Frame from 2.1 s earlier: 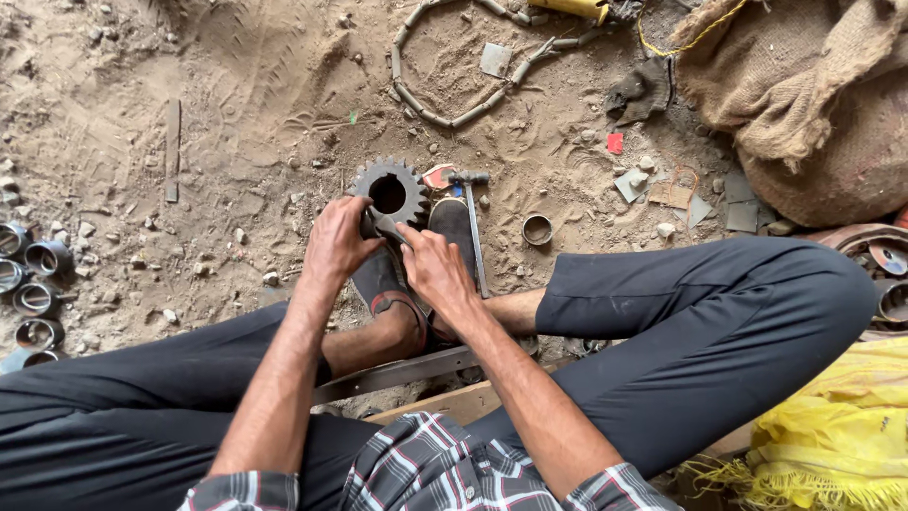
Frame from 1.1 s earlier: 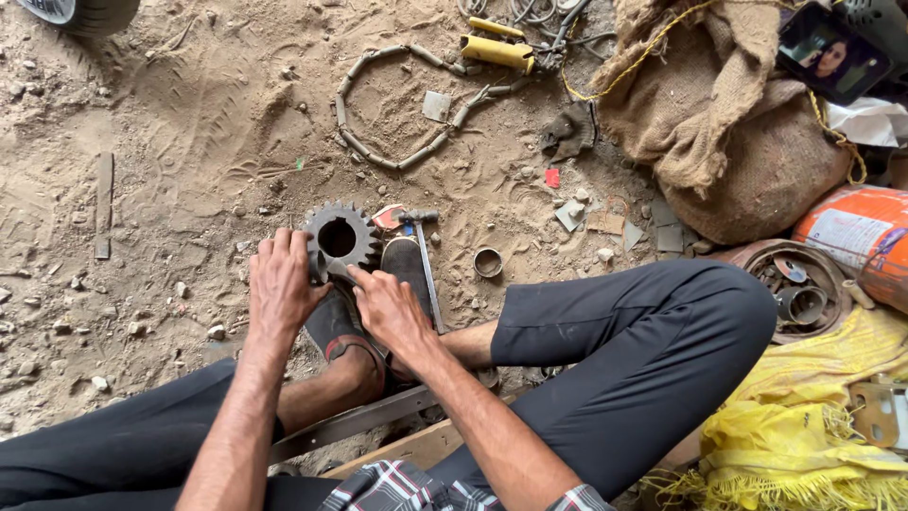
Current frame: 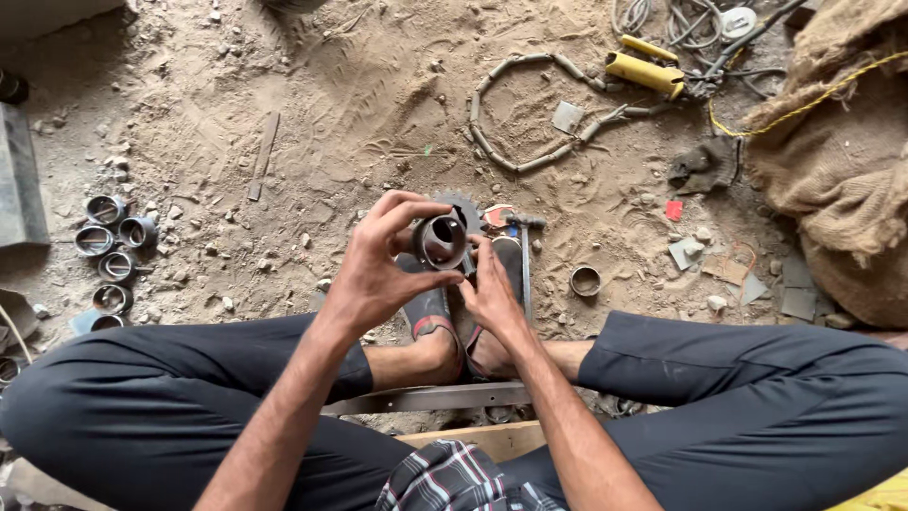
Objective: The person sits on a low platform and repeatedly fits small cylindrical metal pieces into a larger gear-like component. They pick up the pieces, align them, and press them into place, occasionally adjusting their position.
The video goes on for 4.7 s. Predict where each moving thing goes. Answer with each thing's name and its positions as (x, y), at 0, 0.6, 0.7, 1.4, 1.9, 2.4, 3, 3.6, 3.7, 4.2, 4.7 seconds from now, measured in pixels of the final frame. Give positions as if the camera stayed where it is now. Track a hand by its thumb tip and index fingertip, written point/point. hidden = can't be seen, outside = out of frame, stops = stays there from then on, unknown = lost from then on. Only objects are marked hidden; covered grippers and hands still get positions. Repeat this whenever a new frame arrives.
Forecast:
short metal ring sleeve: (441, 241) (471, 249) (482, 250) (468, 260) (471, 263) (458, 262) (468, 258) (472, 248) stops
small flat metal file: (465, 250) (478, 226) stops
left hand: (461, 277)/(449, 209) (468, 240)/(484, 218) (466, 235)/(492, 221) (468, 235)/(491, 242) (472, 236)/(497, 254) (450, 224)/(490, 253) (465, 229)/(491, 253) (474, 235)/(484, 240) (476, 240)/(483, 233) (475, 248)/(491, 229) (480, 245)/(480, 219)
right hand: (459, 279)/(469, 234) (511, 255)/(503, 220) (505, 257)/(499, 227) (487, 281)/(485, 268) (486, 281)/(491, 267) (517, 257)/(517, 247) (480, 285)/(487, 271) (488, 270)/(489, 256) (489, 269)/(490, 257) stops

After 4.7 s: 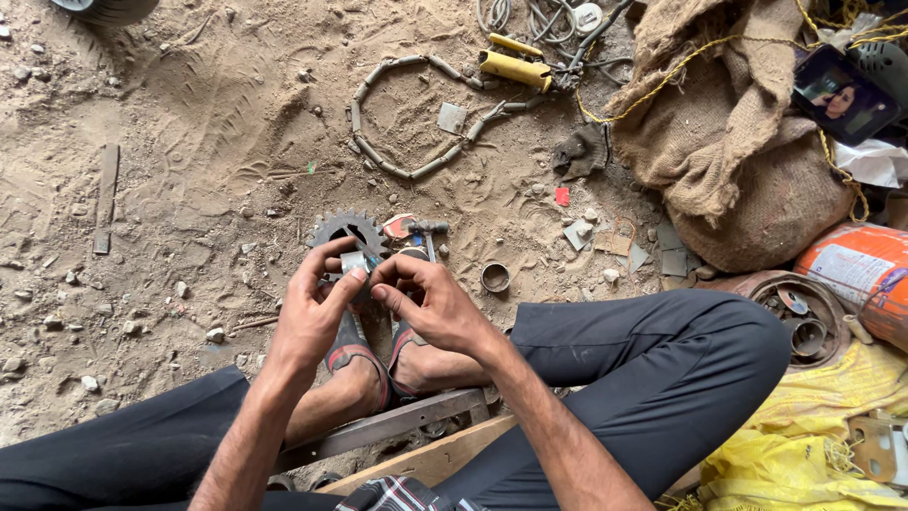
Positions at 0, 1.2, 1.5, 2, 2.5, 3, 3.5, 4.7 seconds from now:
short metal ring sleeve: (356, 274) (315, 256) (347, 263) (366, 269) (364, 271) (372, 276) (327, 264) (289, 248)
left hand: (359, 273)/(356, 244) (318, 252)/(330, 248) (356, 280)/(344, 244) (365, 281)/(358, 246) (365, 284)/(357, 248) (368, 283)/(371, 253) (326, 267)/(316, 243) (281, 244)/(279, 221)
right hand: (375, 295)/(375, 290) (415, 267)/(418, 265) (389, 281)/(373, 266) (386, 281)/(381, 277) (383, 280)/(383, 283) (388, 281)/(383, 286) (424, 253)/(422, 238) (310, 421)/(315, 404)

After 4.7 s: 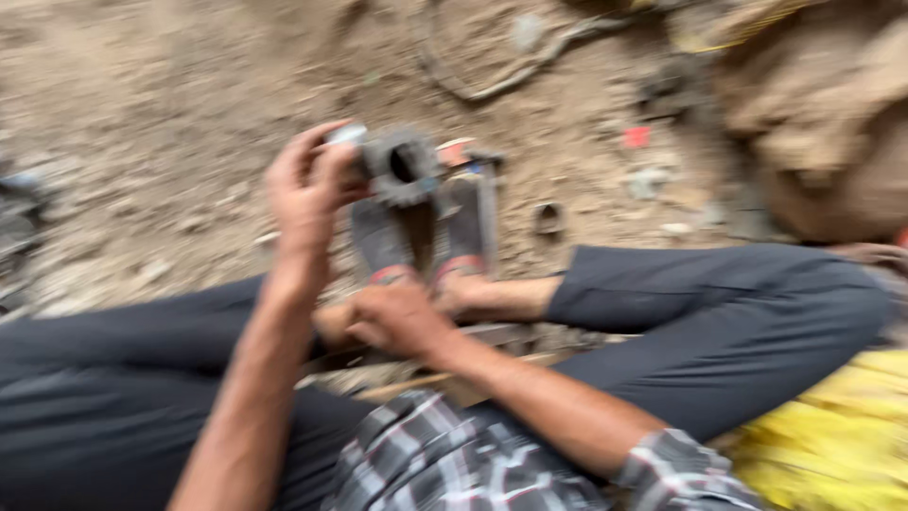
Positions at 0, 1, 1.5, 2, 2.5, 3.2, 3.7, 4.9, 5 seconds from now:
short metal ring sleeve: (353, 152) (341, 146) (336, 150) (369, 166) (374, 165) (401, 200) (404, 205) (394, 208) (394, 205)
small flat metal file: (418, 170) (418, 170) (418, 170) (422, 192) (420, 181) (440, 193) (438, 196) (419, 214) (417, 208)
left hand: (347, 145)/(346, 123) (328, 139)/(336, 118) (318, 144)/(327, 123) (330, 163)/(368, 128) (395, 187)/(375, 138) (410, 224)/(397, 173) (415, 227)/(394, 185) (409, 221)/(385, 192) (410, 223)/(386, 191)
right hand: (354, 332)/(360, 317) (364, 315)/(371, 306) (367, 307)/(365, 288) (431, 193)/(433, 174) (412, 230)/(434, 179) (452, 205)/(456, 189) (457, 211)/(456, 195) (429, 223)/(428, 207) (428, 220)/(428, 202)

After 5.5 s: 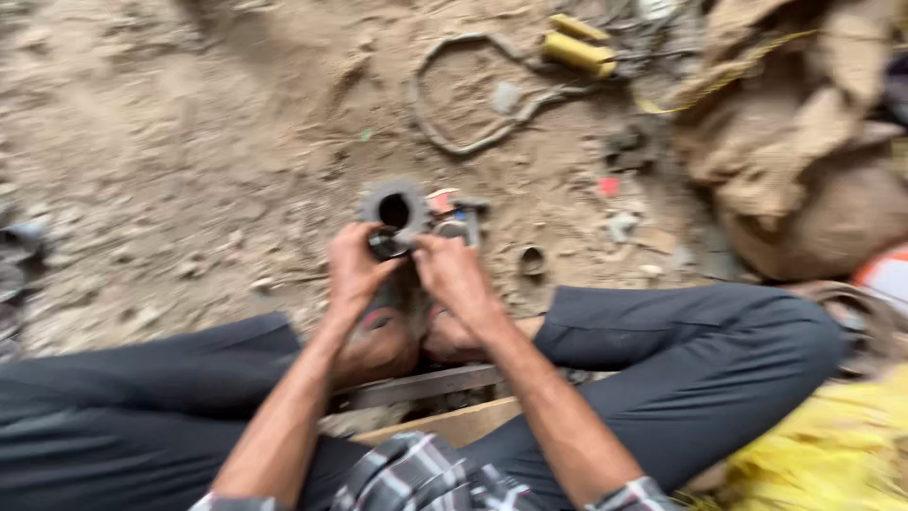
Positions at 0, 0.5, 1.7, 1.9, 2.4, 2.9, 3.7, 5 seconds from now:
short metal ring sleeve: (386, 246) (391, 245) (372, 224) (388, 215) (396, 251) (394, 244) (396, 251) (392, 226)
small flat metal file: (410, 241) (412, 239) (418, 229) (419, 246) (403, 203) stops
left hand: (397, 261)/(380, 228) (401, 262)/(386, 232) (387, 244)/(358, 210) (405, 239)/(372, 201) (403, 276)/(389, 230) (404, 265)/(394, 219) (404, 273)/(391, 231) (399, 242)/(395, 199)
right hand: (414, 252)/(412, 241) (415, 254)/(415, 240) (427, 269)/(428, 232) (417, 270)/(426, 239) (414, 230)/(404, 221) (410, 234)/(411, 230) stops

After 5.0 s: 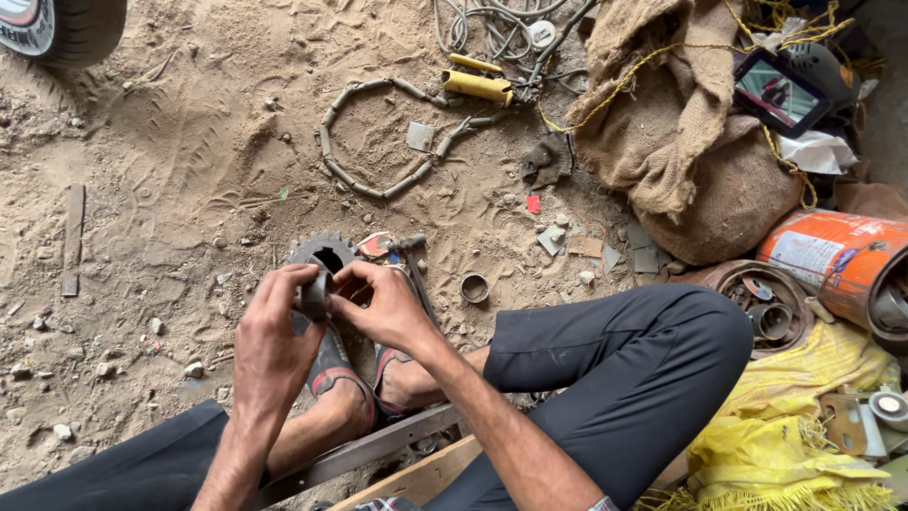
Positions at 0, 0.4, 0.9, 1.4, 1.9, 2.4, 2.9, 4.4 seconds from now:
short metal ring sleeve: (315, 294) (324, 294) (322, 291) (311, 291) (322, 291) (336, 298) stops
left hand: (325, 309)/(311, 268) (319, 312)/(321, 273) (326, 315)/(310, 270) (329, 309)/(294, 269) (321, 310)/(306, 276) (319, 314)/(338, 278) (321, 314)/(338, 279) (321, 315)/(341, 272)
right hand: (332, 299)/(334, 288) (337, 290)/(341, 291) (337, 285)/(337, 288) (357, 296)/(363, 279) (347, 301)/(351, 288) (331, 294)/(332, 297) stops

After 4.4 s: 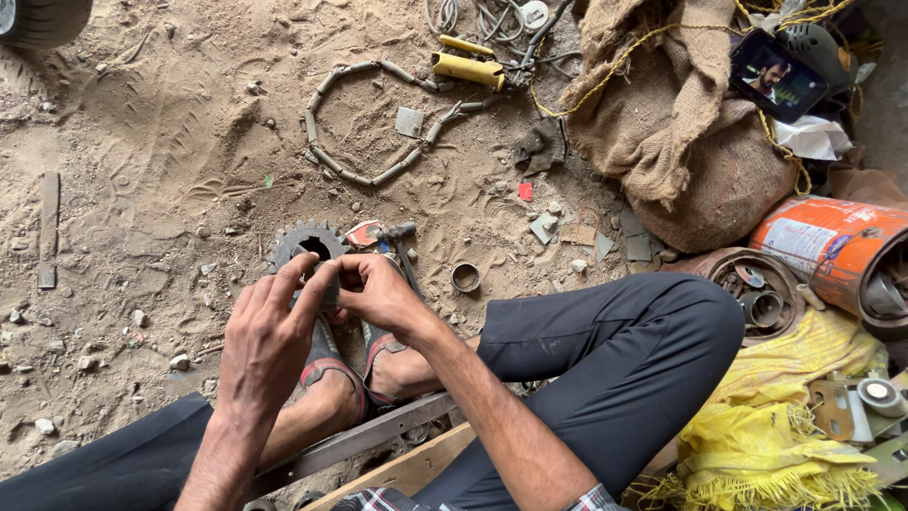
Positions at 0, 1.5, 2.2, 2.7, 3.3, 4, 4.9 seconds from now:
short metal ring sleeve: (326, 287) (324, 289) (323, 288) (312, 267) (309, 275) (329, 282) (285, 284)
small flat metal file: (304, 304) (304, 304) (304, 304) (304, 304) (304, 304) (304, 304) (312, 284)
left hand: (306, 303)/(327, 260) (316, 305)/(325, 266) (310, 303)/(321, 261) (329, 292)/(292, 244) (329, 298)/(299, 251) (345, 311)/(323, 250) (274, 267)/(271, 253)
right hand: (320, 289)/(315, 286) (321, 280)/(314, 272) (322, 282)/(315, 282) (344, 254)/(334, 254) (337, 259)/(328, 251) (341, 265)/(336, 258) (351, 290)/(340, 267)

